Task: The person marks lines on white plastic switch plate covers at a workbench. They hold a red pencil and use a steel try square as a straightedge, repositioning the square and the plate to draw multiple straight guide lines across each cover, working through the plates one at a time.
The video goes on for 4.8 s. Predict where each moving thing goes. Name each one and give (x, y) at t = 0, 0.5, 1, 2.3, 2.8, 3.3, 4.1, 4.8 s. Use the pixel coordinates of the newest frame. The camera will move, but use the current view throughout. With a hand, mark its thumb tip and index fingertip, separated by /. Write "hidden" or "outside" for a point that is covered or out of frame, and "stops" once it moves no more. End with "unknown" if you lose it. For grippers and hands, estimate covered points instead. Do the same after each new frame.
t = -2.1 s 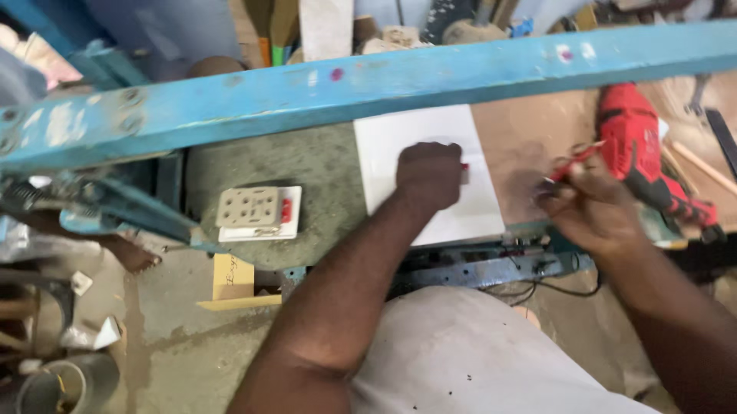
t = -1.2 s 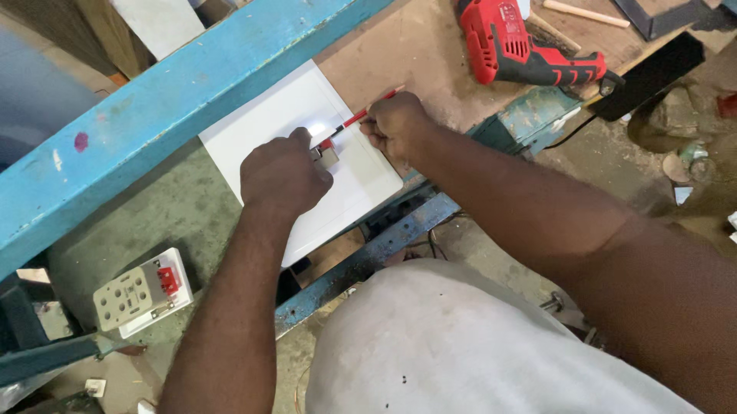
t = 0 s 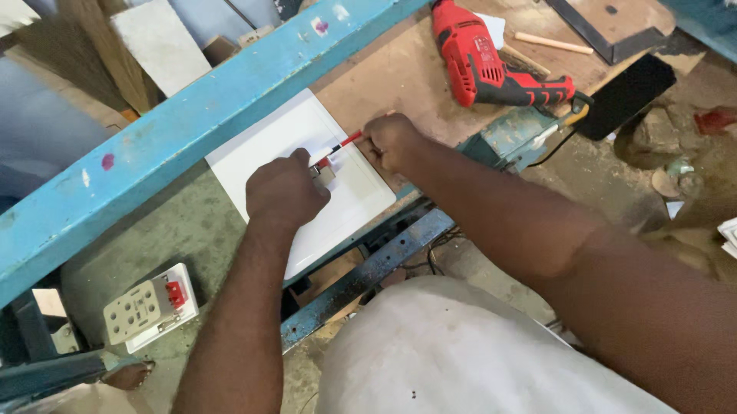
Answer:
red pencil: (357, 136) (136, 187) (124, 265) (83, 287) (370, 61) (344, 106) (346, 115) (365, 132)
white switch with red indicator: (321, 171) (304, 173) hidden hidden (268, 144) (285, 140) (294, 133) (311, 127)
left hand: (317, 191)/(301, 171) (296, 188)/(288, 170) (270, 164)/(260, 147) (252, 150)/(246, 138) (260, 160)/(255, 145) (279, 160)/(265, 141) (294, 158)/(275, 133) (331, 140)/(292, 127)
right hand: (359, 129)/(358, 131) (149, 201)/(133, 184) (132, 250)/(121, 257) (96, 261)/(83, 279) (371, 63)/(376, 56) (343, 101)/(341, 103) (360, 121)/(350, 109) (352, 134)/(345, 123)

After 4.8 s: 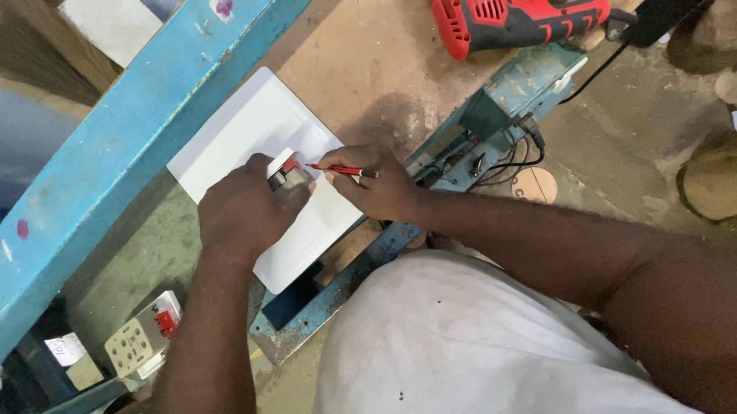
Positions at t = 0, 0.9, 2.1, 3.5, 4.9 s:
red pencil: (343, 170) (353, 151) (353, 142) (364, 149) (379, 156)
white switch with red indicator: (286, 174) (291, 162) (296, 161) (296, 163) (314, 171)
left hand: (308, 187)/(268, 173) (296, 161)/(274, 157) (307, 161)/(287, 148) (310, 170)/(289, 149) (334, 199)/(313, 155)
right hand: (330, 176)/(320, 165) (342, 158)/(335, 148) (342, 147)/(333, 138) (354, 155)/(346, 144) (372, 163)/(366, 151)

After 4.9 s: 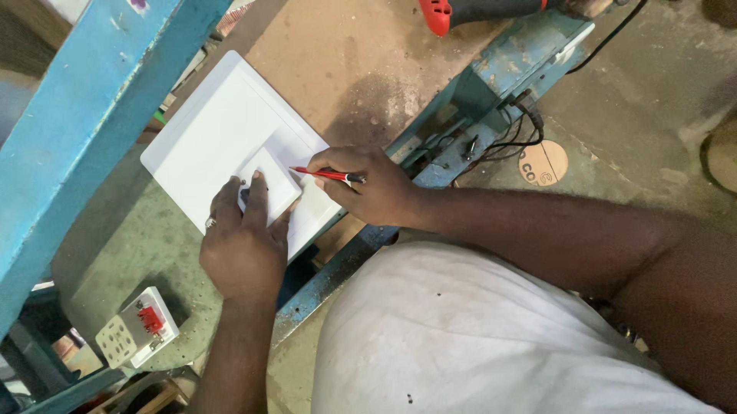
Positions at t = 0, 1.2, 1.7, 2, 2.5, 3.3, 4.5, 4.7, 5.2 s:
red pencil: (328, 175) (352, 149) (353, 148) (355, 139) (133, 318) (153, 274) (362, 241) (352, 278) (325, 321)
white switch with red indicator: (263, 190) (286, 173) (289, 179) (288, 194) (281, 241) (200, 296) (257, 273) (269, 261) (267, 262)
left hand: (287, 217)/(258, 174) (308, 204)/(285, 160) (313, 208)/(286, 164) (317, 226)/(282, 184) (281, 260)/(253, 234) (227, 298)/(195, 283) (271, 287)/(260, 278) (255, 272)/(257, 265) (276, 279)/(254, 270)
right hand: (321, 183)/(314, 170) (342, 159)/(340, 159) (345, 156)/(335, 151) (334, 152)/(339, 164) (136, 337)/(160, 307) (150, 281)/(152, 260) (378, 241)/(376, 231) (367, 287)/(355, 275) (340, 330)/(318, 320)

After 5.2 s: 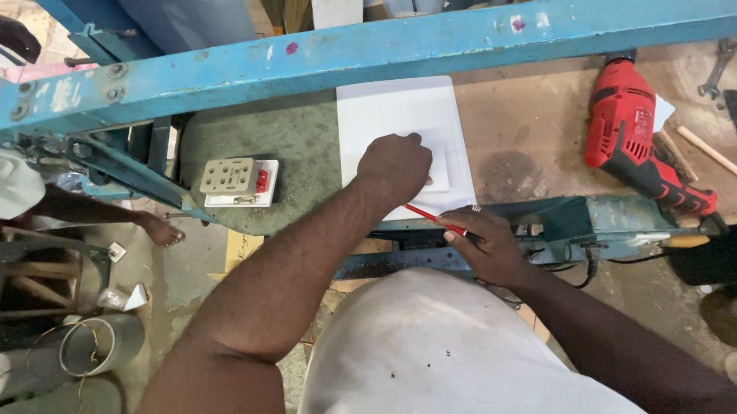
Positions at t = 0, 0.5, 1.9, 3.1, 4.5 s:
red pencil: (443, 223) (431, 223) (436, 219) (505, 224) (562, 186)
white switch with red indicator: (431, 170) (428, 170) (426, 169) (406, 165) (259, 142)
left hand: (429, 182)/(413, 170) (430, 182)/(413, 171) (426, 184)/(412, 172) (409, 196)/(416, 145) (324, 196)/(302, 175)
right hand: (446, 236)/(440, 219) (434, 236)/(426, 217) (430, 228)/(422, 207) (488, 230)/(483, 234) (539, 193)/(536, 184)

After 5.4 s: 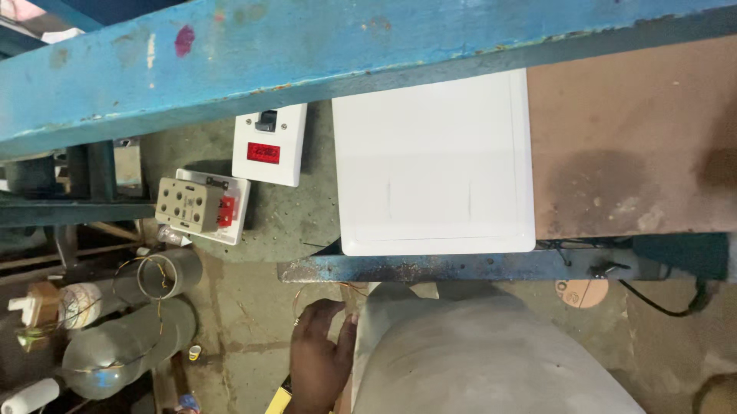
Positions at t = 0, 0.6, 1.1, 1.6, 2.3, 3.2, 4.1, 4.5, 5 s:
red pencil: hidden hidden hidden outside (440, 329) (454, 326) (450, 325) (460, 357) (529, 385)
large white plastic cover plate: (434, 161) (434, 161) (434, 161) (434, 161) (434, 161) (434, 161) (384, 179) (393, 203) (405, 213)
left hand: (354, 317)/(342, 304) (345, 332)/(335, 314) outside outside/(314, 410) (340, 402)/(371, 384) (351, 387)/(387, 343) (353, 389)/(387, 346) outside/(399, 373) (375, 401)/(419, 371)

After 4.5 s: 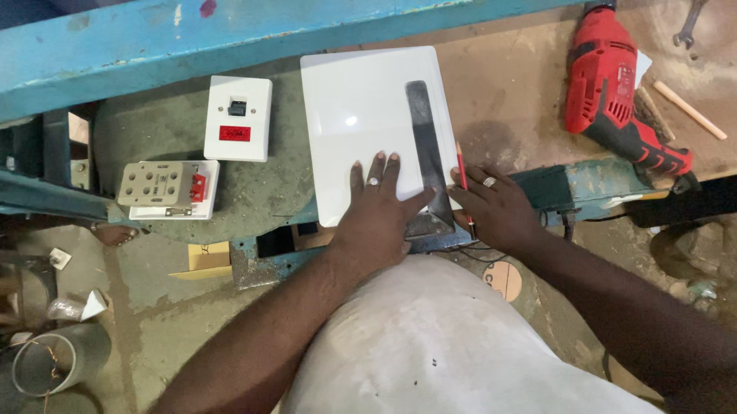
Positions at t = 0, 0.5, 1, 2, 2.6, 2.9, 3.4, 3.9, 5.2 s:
red pencil: (465, 190) (513, 190) (479, 174) (534, 170) (507, 172) (506, 168) (506, 167) (503, 97) (513, 150)
steel try square: (427, 161) (442, 159) (446, 150) (453, 144) (444, 139) (442, 135) (445, 133) (447, 131) (450, 128)
large white plastic cover plate: (381, 136) (395, 133) (396, 127) (399, 118) stops
left hand: (403, 244)/(432, 188) (411, 237)/(444, 189) (424, 235)/(451, 178) (432, 229)/(455, 174) (420, 224)/(449, 169) (418, 217)/(446, 166) (422, 218)/(449, 164) (419, 208)/(452, 163) (423, 211)/(455, 159)
right hand: (458, 212)/(453, 189) (482, 224)/(490, 184) (476, 202)/(465, 173) (524, 176)/(526, 167) (504, 172)/(504, 172) (501, 168)/(501, 169) (500, 167)/(501, 169) (500, 99)/(494, 98) (508, 147)/(505, 147)

